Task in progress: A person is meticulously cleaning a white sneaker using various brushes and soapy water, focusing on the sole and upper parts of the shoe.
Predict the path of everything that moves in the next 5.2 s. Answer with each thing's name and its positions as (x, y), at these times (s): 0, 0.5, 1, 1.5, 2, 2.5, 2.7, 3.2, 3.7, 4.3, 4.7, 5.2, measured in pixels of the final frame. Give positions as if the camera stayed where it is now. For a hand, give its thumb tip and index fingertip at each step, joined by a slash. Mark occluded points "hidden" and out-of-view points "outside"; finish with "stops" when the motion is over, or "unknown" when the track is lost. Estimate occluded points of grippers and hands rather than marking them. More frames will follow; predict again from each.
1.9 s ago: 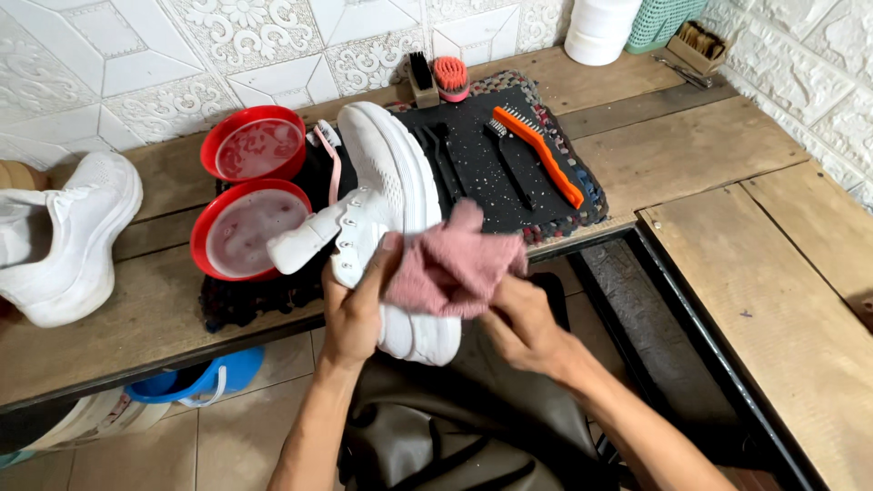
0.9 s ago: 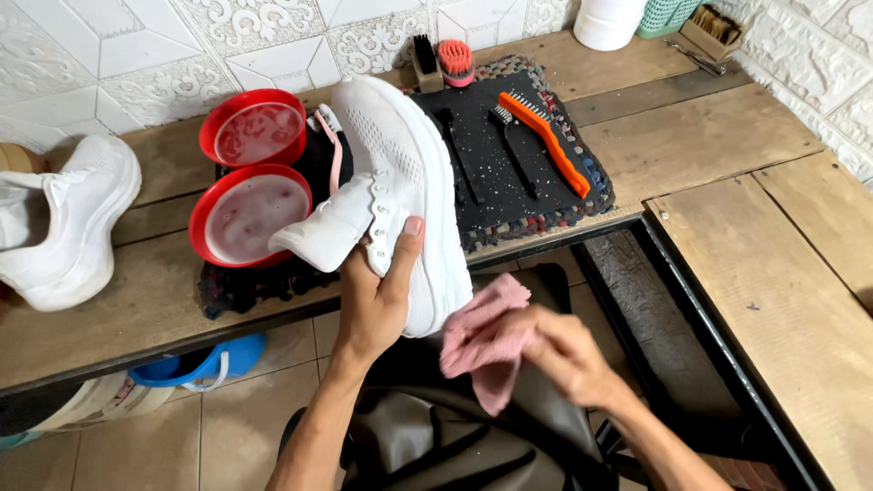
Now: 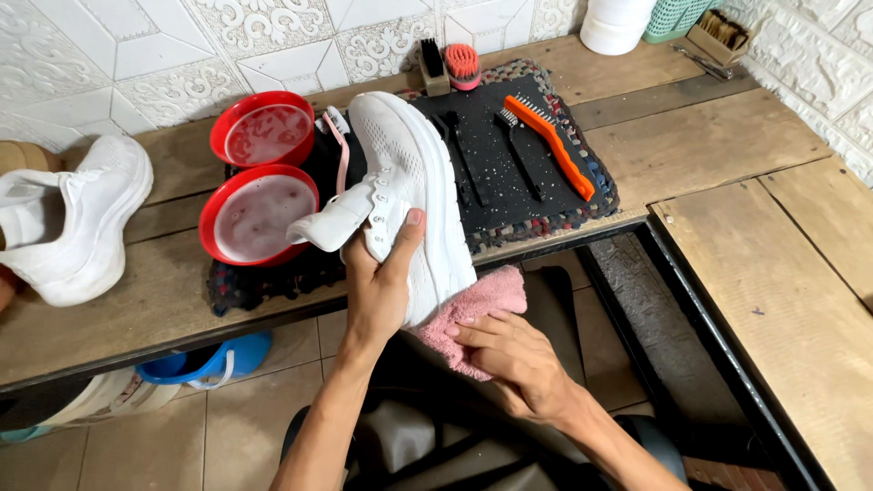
white sneaker: (406, 207) (402, 202) (436, 242) (401, 240) (381, 219) (422, 269) (424, 278) (442, 304) (410, 269) (402, 257) (406, 259) (418, 264)
pink cloth: (475, 314) (517, 361) (568, 183) (544, 330) (446, 299) (485, 336) (511, 261) (478, 199) (466, 357) (686, 154) stops
left hand: (414, 212)/(348, 159) (402, 211)/(397, 172) (434, 258)/(433, 221) (406, 262)/(400, 209) (395, 267)/(387, 215) (436, 320)/(437, 275) (416, 311)/(402, 316) (431, 308)/(433, 296) (397, 295)/(385, 308) (355, 269)/(374, 267) (343, 266)/(363, 241) (377, 250)/(401, 226)
right hand: (489, 375)/(473, 365) (534, 318)/(521, 329) (586, 228)/(582, 204) (554, 275)/(534, 288) (486, 338)/(454, 326) (507, 300)/(493, 295) (545, 233)/(534, 241) (503, 236)/(480, 206) (508, 363)/(486, 372) (587, 177)/(598, 144) (513, 242)/(511, 204) (482, 288)/(475, 244)

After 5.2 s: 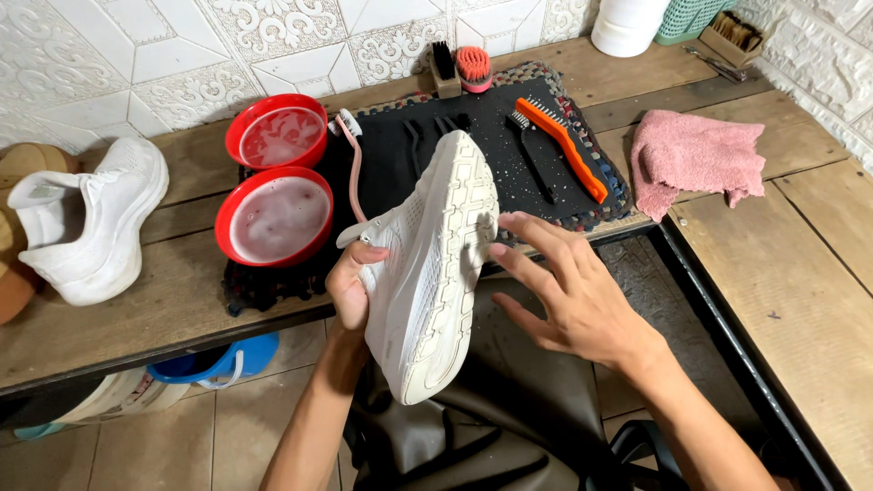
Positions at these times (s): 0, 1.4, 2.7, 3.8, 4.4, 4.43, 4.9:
white sneaker: (430, 266) (459, 328) (386, 360) (413, 353) (435, 352) stops
long orange brush: (563, 146) (562, 147) (257, 199) (496, 335) (528, 334) (536, 310) (516, 353)
left hand: (389, 252)/(413, 228) (460, 334)/(468, 336) (376, 343)/(392, 334) (452, 371)/(453, 368) (477, 378)/(475, 381) (477, 378)/(472, 389) (475, 376)/(479, 376)
right hand: (494, 291)/(488, 248) (580, 167)/(599, 165) (288, 199)/(303, 187) (483, 287)/(516, 305) (520, 287)/(549, 312) (531, 272)/(559, 294) (516, 300)/(539, 323)

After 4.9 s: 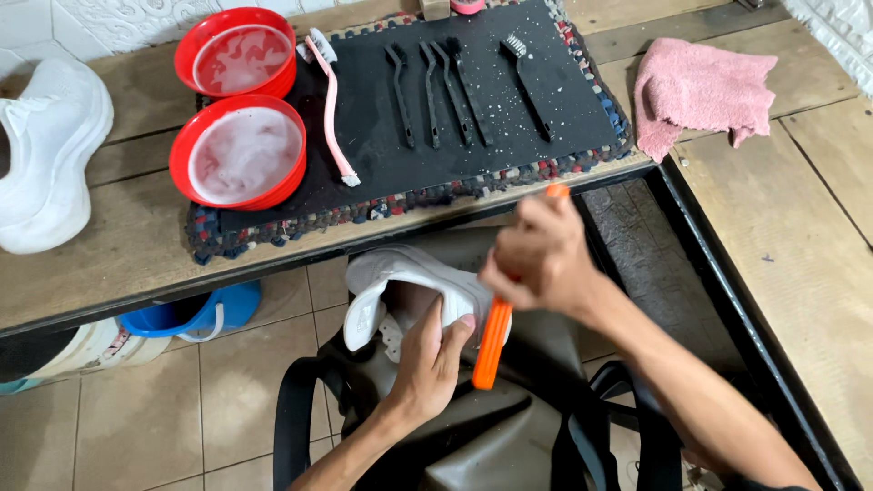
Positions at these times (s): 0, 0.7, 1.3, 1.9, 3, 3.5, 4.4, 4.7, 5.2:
white sneaker: (420, 292) (425, 292) (427, 296) (432, 292) (443, 302) (440, 305) (440, 300) (439, 311) (428, 305)
long orange brush: (510, 289) (537, 251) (526, 302) (533, 302) (543, 300) (539, 317) (555, 295) (556, 283) (559, 255)
left hand: (465, 316)/(468, 316) (461, 309)/(461, 306) (447, 307)/(449, 314) (440, 319)/(445, 323) (457, 310)/(456, 323) (451, 314)/(457, 320) (453, 322)/(449, 340) (442, 329)/(447, 317) (429, 327)/(419, 345)
right hand: (509, 235)/(534, 259) (529, 214)/(560, 247) (540, 243)/(558, 273) (550, 250)/(573, 287) (533, 258)/(560, 296) (533, 264)/(564, 305) (556, 255)/(579, 304) (559, 249)/(585, 285) (563, 236)/(575, 272)

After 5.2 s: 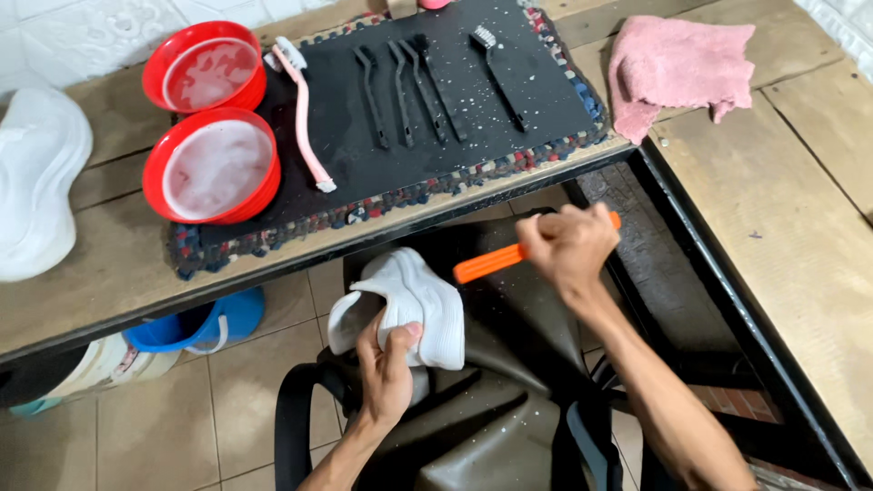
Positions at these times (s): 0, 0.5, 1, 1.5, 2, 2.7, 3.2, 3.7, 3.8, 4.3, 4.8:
white sneaker: (409, 307) (413, 294) (421, 286) (419, 282) (411, 298) (415, 303) (433, 318) (434, 313) (437, 312) (430, 299) (391, 292)
pink cloth: (679, 71) (679, 71) (683, 67) (575, 162) (504, 269) (491, 291) (503, 227) (698, 34) (698, 59) stops
long orange brush: (535, 248) (561, 149) (549, 62) (549, 62) (549, 62) (549, 62) (549, 62) (549, 62) (549, 62) (550, 21) (221, 131)
left hand: (412, 328)/(402, 348) (403, 307)/(401, 323) (411, 289)/(421, 275) (431, 292)/(440, 269) (436, 328)/(444, 298) (431, 330)/(449, 306) (422, 331)/(431, 332) (412, 313)/(433, 296) (424, 325)/(447, 295) (446, 329)/(450, 301) (386, 304)/(395, 283)
right hand: (541, 228)/(554, 265) (576, 130)/(581, 170) (615, 27)/(664, 36) (602, 173)/(586, 158) (519, 225)/(536, 252) (499, 316)/(474, 269) (517, 212)/(513, 206) (676, 28)/outside (605, 67)/(621, 54) (556, 38)/(574, 42) (242, 120)/(257, 104)

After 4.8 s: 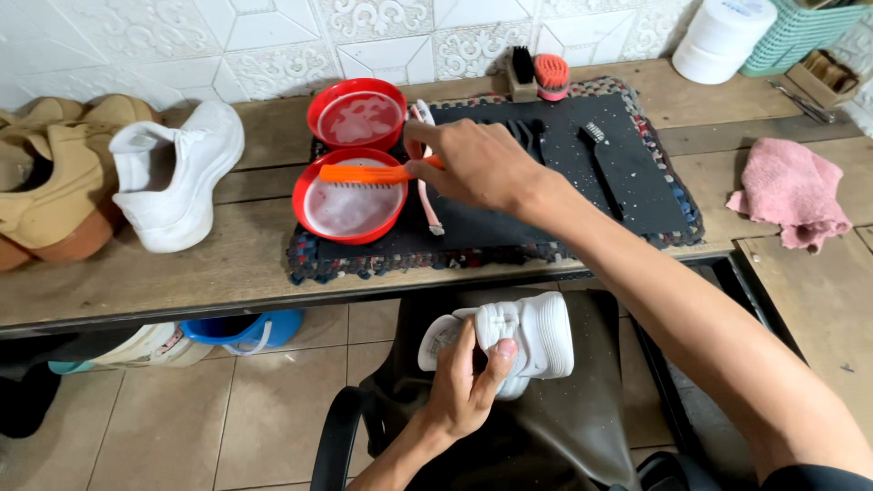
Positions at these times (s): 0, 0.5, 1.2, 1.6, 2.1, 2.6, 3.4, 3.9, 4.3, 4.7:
white sneaker: (507, 338) (492, 331) (547, 344) (546, 351) (536, 338) (536, 335) (527, 349) (512, 350) stops
long orange brush: (402, 173) (424, 161) (663, 312) (683, 270) (638, 245) (641, 247) (621, 280) (597, 311) (626, 300) (626, 310)
left hand: (505, 347)/(508, 330) (504, 333)/(493, 335) (577, 353)/(557, 347) (568, 363)/(546, 356) (553, 339)/(539, 329) (556, 342)/(538, 336) (545, 352)/(521, 352) (531, 352)/(518, 351) (528, 348)/(513, 349) (531, 344)/(518, 345)
right hand: (412, 167)/(425, 157) (449, 160)/(449, 151) (633, 266)/(670, 296) (640, 247)/(674, 280) (600, 218)/(635, 248) (610, 223)/(644, 254) (596, 242)/(625, 268) (578, 258)/(609, 288) (597, 261)/(625, 294) (607, 261)/(635, 296)

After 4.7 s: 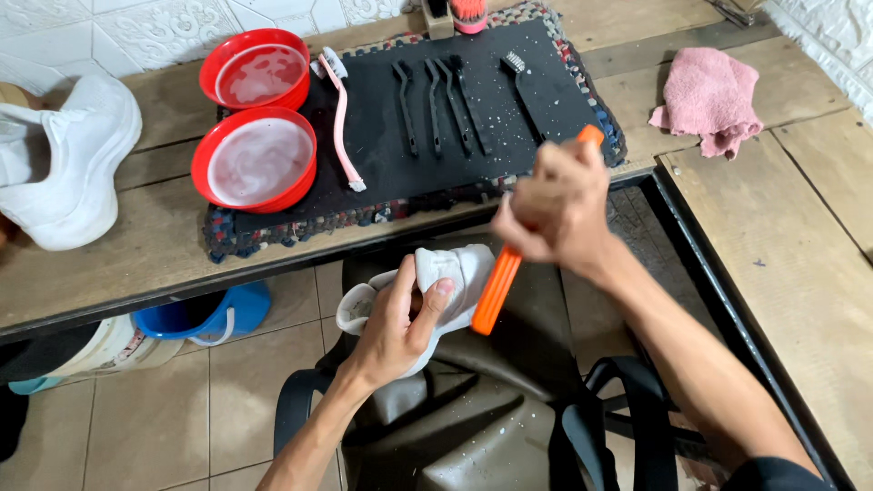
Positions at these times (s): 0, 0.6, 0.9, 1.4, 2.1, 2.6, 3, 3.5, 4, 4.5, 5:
white sneaker: (430, 295) (439, 298) (444, 307) (437, 295) (384, 281) (391, 306) (443, 291) (449, 284) (423, 289) stops
long orange brush: (525, 233) (552, 213) (529, 281) (513, 132) (294, 149) (413, 78) (552, 129) (540, 142) (512, 173) (513, 194) (518, 201)
left hand: (445, 283)/(437, 287) (442, 275)/(438, 284) (450, 280)/(446, 291) (438, 313)/(437, 296) (398, 293)/(386, 298) (396, 269)/(385, 288) (466, 255)/(455, 258) (469, 259)/(463, 260) (438, 251)/(439, 247) (428, 242)/(426, 239) (431, 235)/(424, 248)
right hand: (512, 188)/(545, 221) (539, 182)/(564, 218) (525, 214)/(559, 256) (504, 125)/(529, 123) (291, 150)/(284, 141) (429, 80)/(412, 83) (514, 100)/(565, 135) (504, 120)/(549, 153) (484, 133)/(527, 164) (502, 135)/(540, 173) (523, 142)/(549, 174)

